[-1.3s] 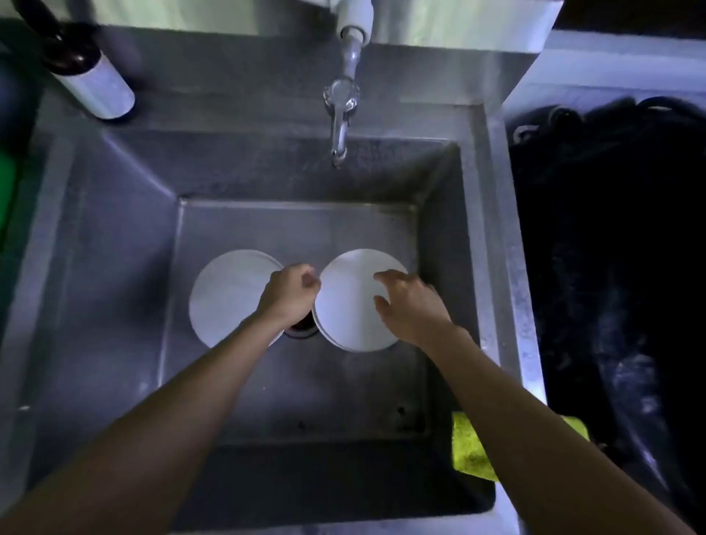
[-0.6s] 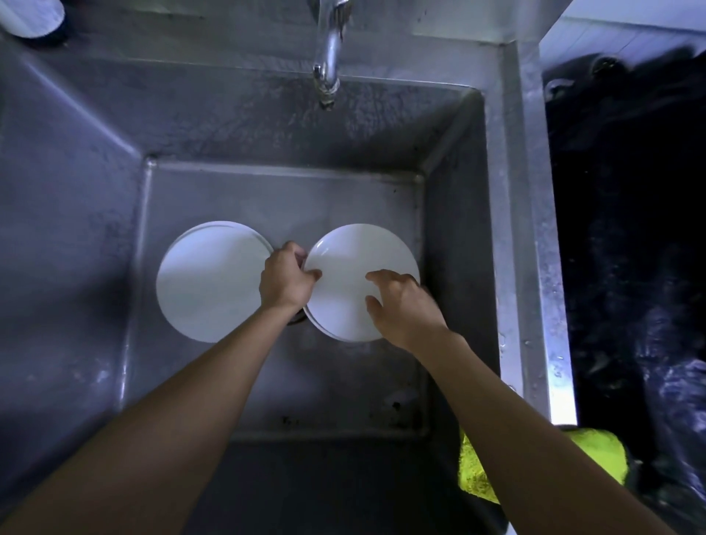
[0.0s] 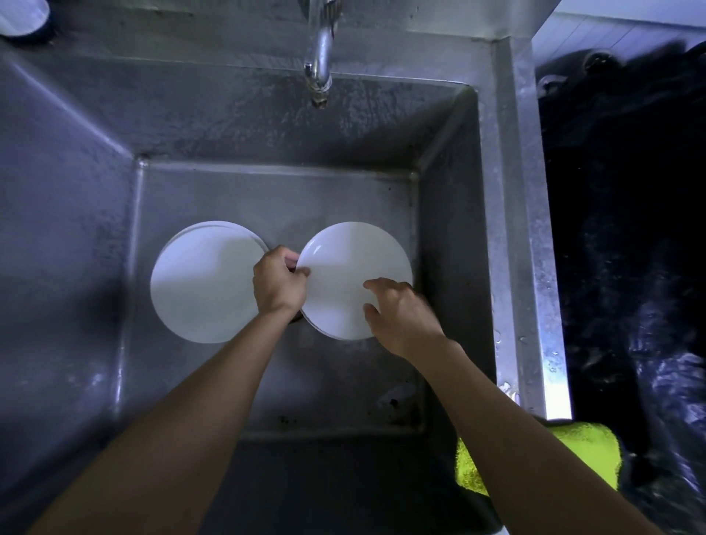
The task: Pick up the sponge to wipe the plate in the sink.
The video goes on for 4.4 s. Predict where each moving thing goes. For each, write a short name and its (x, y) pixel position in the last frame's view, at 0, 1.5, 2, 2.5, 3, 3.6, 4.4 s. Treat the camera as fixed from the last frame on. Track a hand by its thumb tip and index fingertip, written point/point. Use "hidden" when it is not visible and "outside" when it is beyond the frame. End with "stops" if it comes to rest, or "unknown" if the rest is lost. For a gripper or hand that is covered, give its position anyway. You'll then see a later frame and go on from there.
white round plate: (355, 280) (321, 313) (358, 333) (394, 348) (415, 365) (319, 355) (322, 373)
yellow and black sponge cloth: (557, 458) (557, 458) (557, 458) (548, 473) (552, 459) (386, 402) (426, 441)
left hand: (304, 269)/(301, 263) (276, 324)/(297, 285) (307, 359)/(316, 296) (338, 380)/(336, 304) (343, 397)/(352, 315) (239, 432)/(242, 328) (245, 496)/(249, 366)
right hand: (369, 303)/(367, 281) (386, 349)/(384, 337) (470, 451)/(476, 404) (509, 478)/(497, 417) (519, 451)/(500, 416) (347, 393)/(375, 313) (344, 426)/(429, 296)

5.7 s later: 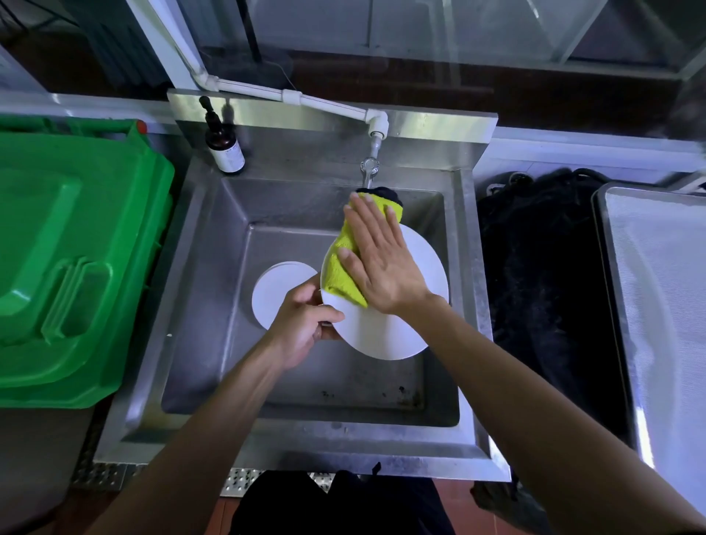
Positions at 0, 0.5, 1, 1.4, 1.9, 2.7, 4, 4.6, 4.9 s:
white round plate: (385, 291) (357, 252) (361, 243) (373, 240) (383, 268) (352, 253) (355, 233) (355, 262) (359, 267)
yellow and black sponge cloth: (360, 245) (402, 261) (398, 272) (408, 262) (379, 227) (386, 238) (405, 263) (409, 258) (406, 252)
left hand: (341, 318)/(351, 290) (331, 297)/(332, 269) (333, 293)/(336, 258) (352, 297)/(348, 277) (344, 297)/(351, 272) (327, 292)/(331, 263) (320, 286)/(325, 254) (305, 275)/(315, 255) (315, 271)/(340, 256)
right hand: (346, 247)/(352, 209) (393, 255)/(416, 227) (379, 270)/(420, 242) (396, 257)/(431, 243) (365, 241)/(367, 196) (373, 245)/(390, 211) (407, 244)/(432, 219) (403, 246)/(416, 209) (400, 243)/(407, 200)

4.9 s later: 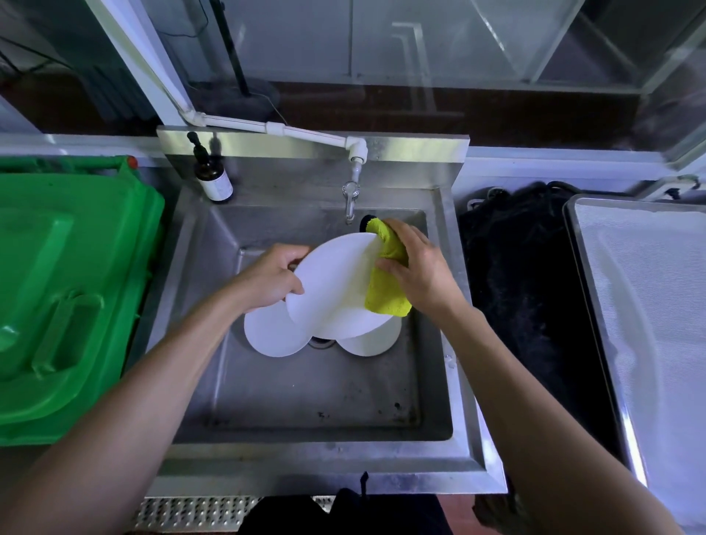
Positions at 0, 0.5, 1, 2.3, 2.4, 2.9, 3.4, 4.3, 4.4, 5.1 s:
white round plate: (342, 286) (354, 285) (387, 268) (386, 269) (389, 267) (387, 265) (387, 264) (412, 297) (411, 299) (398, 300)
yellow and black sponge cloth: (386, 269) (391, 271) (425, 262) (417, 292) (417, 291) (400, 297) (428, 288) (396, 255) (381, 262) (401, 257)
left hand: (301, 292)/(323, 276) (314, 284)/(356, 271) (327, 274)/(352, 295) (377, 281)/(381, 269) (379, 281)/(382, 268) (374, 280)/(379, 269) (379, 285)/(380, 270) (392, 312)/(396, 293) (389, 312)/(394, 294) (384, 318)/(383, 298)
right hand: (380, 261)/(385, 220) (391, 260)/(391, 232) (434, 255)/(435, 230) (419, 274)/(410, 252) (421, 274)/(418, 249) (405, 290)/(407, 264) (438, 270)/(442, 243) (406, 254)/(392, 223) (394, 266)/(375, 237) (408, 245)/(402, 218)

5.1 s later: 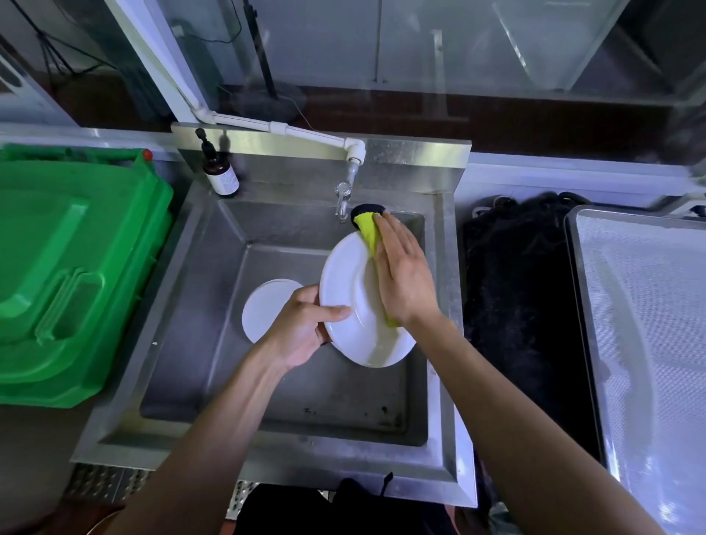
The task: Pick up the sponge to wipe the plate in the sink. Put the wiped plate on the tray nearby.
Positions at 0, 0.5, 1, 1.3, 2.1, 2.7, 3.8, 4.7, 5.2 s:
white round plate: (370, 298) (359, 290) (346, 269) (324, 259) (299, 266) (300, 284) (497, 236) (685, 301) (687, 297)
yellow and black sponge cloth: (377, 256) (391, 279) (345, 292) (349, 293) (355, 287) (318, 249) (566, 331) outside outside
left hand: (351, 313)/(357, 295) (344, 306)/(349, 292) (332, 286)/(341, 270) (310, 276)/(325, 264) (267, 283)/(286, 271) (289, 291)/(298, 281) (458, 258)/(513, 250) (642, 318)/(694, 320) (624, 321)/(692, 313)
right hand: (383, 244)/(381, 217) (394, 269)/(404, 241) (350, 302)/(356, 269) (349, 301)/(359, 271) (359, 261)/(377, 238) (319, 258)/(328, 227) (589, 318)/(592, 285) outside outside

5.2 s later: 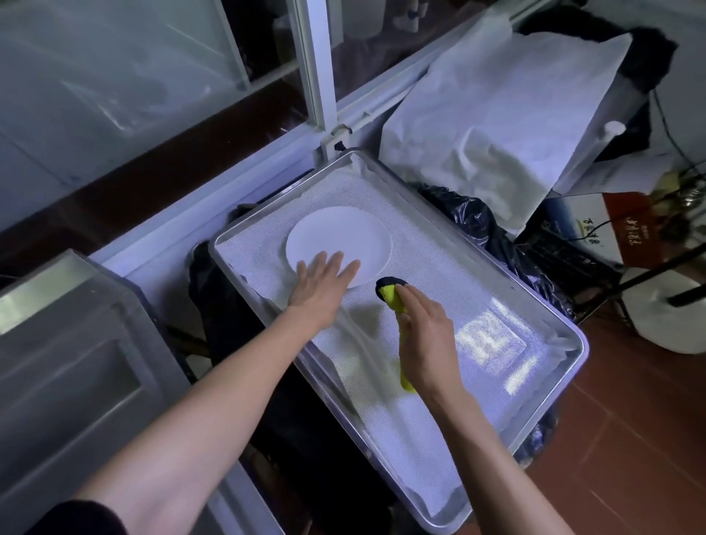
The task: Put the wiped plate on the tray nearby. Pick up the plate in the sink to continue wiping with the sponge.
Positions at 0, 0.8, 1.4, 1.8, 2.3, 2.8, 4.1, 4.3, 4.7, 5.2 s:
yellow and black sponge cloth: (399, 327) (398, 344) (161, 415) (55, 514) (105, 492) (134, 489) (152, 510) (146, 517) outside outside
white round plate: (182, 475) (182, 475) (182, 475) (182, 475) (182, 475) (184, 465) (182, 480) (171, 490) (141, 515) (111, 497)
left hand: (321, 299)/(353, 255) (331, 298)/(338, 286) (131, 421)/(138, 408) outside/(6, 511) (57, 526)/(69, 508) (109, 522)/(120, 508) outside outside outside outside
right hand: (413, 324)/(393, 292) (407, 332)/(389, 313) (158, 390)/(128, 368) (42, 496)/(26, 477) (105, 479)/(83, 463) (135, 472)/(110, 464) (150, 493)/(127, 484) (144, 503)/(122, 490) (106, 528)/(75, 519) outside

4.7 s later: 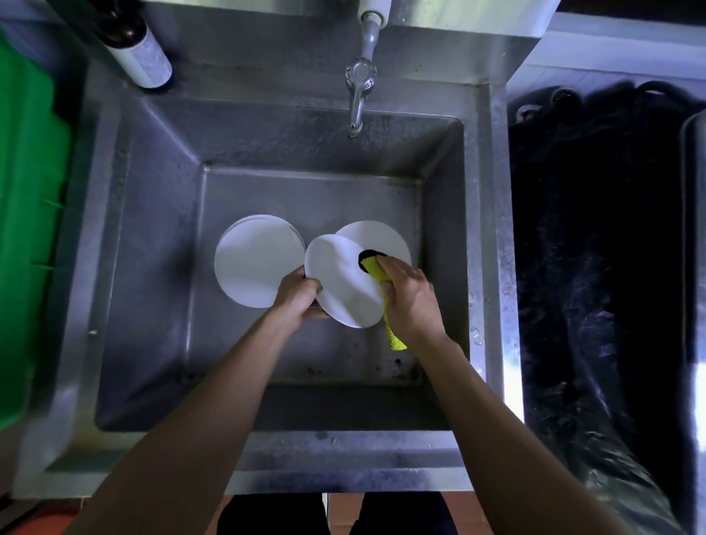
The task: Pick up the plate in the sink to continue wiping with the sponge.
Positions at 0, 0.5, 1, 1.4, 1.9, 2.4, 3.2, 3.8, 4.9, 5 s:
yellow and black sponge cloth: (384, 298) (372, 274) (423, 233) (423, 192) (484, 161) (474, 233) (365, 181) (404, 178) (356, 242) (369, 234)
white round plate: (345, 280) (385, 259) (437, 233) (447, 248) (428, 228) (428, 201) (406, 230) (351, 214) (312, 177) (319, 178)
left hand: (318, 290)/(333, 269) (343, 291)/(363, 257) (403, 286)/(424, 244) (414, 301)/(439, 263) (430, 299)/(433, 264) (416, 281)/(436, 240) (369, 312)/(382, 270) (303, 298)/(307, 252) (232, 268)/(228, 232) (237, 267)/(238, 227)
right hand: (390, 284)/(373, 255) (378, 261)/(365, 229) (434, 270)/(424, 214) (446, 228)/(440, 157) (491, 189)/(507, 122) (482, 277)/(490, 217) (400, 221)/(378, 140) (404, 212)/(418, 153) (345, 260)/(380, 212) (359, 256)/(395, 209)

